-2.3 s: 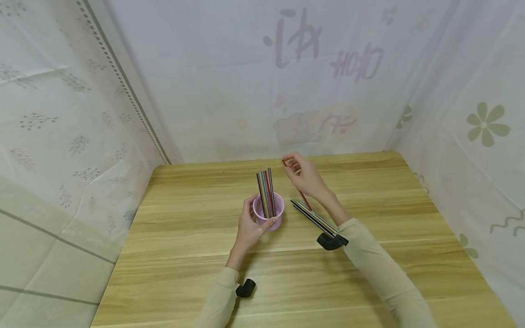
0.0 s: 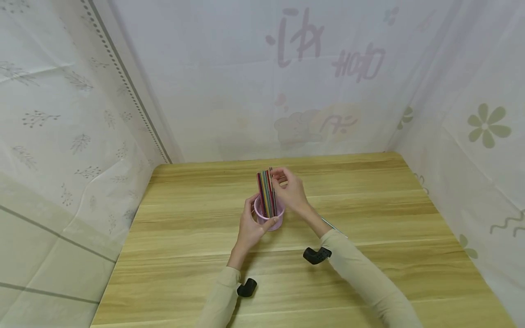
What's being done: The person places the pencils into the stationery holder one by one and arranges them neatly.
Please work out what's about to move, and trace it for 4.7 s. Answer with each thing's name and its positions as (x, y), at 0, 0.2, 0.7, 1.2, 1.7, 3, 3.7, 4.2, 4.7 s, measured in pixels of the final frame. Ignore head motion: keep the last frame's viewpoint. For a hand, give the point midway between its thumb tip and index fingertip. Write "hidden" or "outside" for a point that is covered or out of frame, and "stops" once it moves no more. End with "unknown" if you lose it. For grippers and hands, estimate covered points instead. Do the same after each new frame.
teal pencil: hidden hidden hidden hidden (316, 212) (305, 193) (284, 172) (270, 184) (265, 191)
right hand: (267, 177) (275, 175) (291, 181) (298, 196) (303, 204) (293, 170) (280, 149) (262, 161) (256, 175)

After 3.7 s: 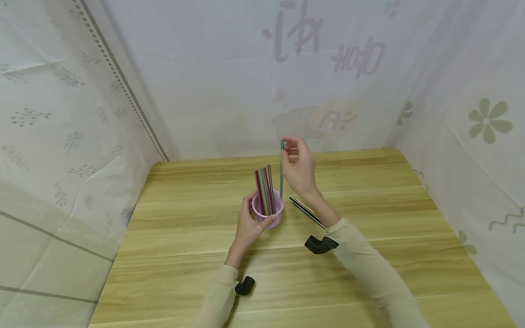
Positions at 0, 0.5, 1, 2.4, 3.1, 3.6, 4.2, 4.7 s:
teal pencil: (281, 170) (268, 182) (263, 189) (257, 190) stops
right hand: (277, 146) (259, 159) (254, 173) (280, 182) (295, 197) (297, 204) (297, 201) (291, 191)

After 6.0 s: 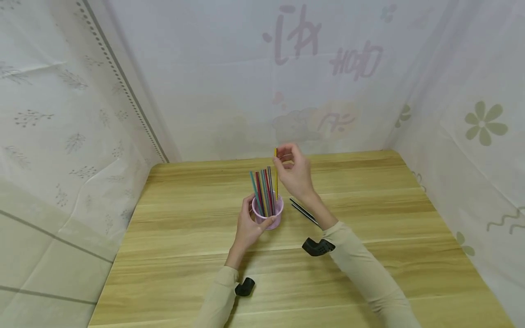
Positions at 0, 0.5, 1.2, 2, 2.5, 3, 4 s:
yellow pencil: (277, 177) (276, 187) (273, 191) stops
black striped pencil: (309, 215) (309, 215) (309, 215) (309, 215) (313, 215) (312, 216) (300, 197)
right hand: (270, 155) (269, 167) (279, 176) (287, 194) (291, 201) (293, 201) (283, 174)

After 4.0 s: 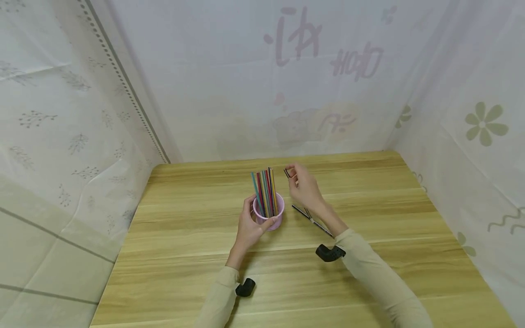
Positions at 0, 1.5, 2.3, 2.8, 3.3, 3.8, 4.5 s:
black striped pencil: (301, 199) (266, 185) (266, 193) (261, 193) stops
right hand: (283, 175) (258, 162) (258, 177) (270, 173) (285, 177) (292, 195) (293, 211)

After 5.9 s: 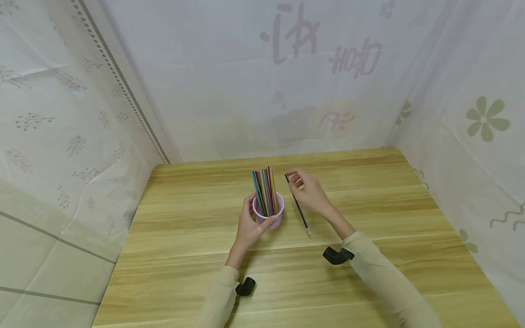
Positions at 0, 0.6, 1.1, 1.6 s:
dark blue pencil: (298, 205) (282, 177) (273, 184) (268, 192)
right hand: (283, 180) (277, 151) (266, 160) (260, 173)

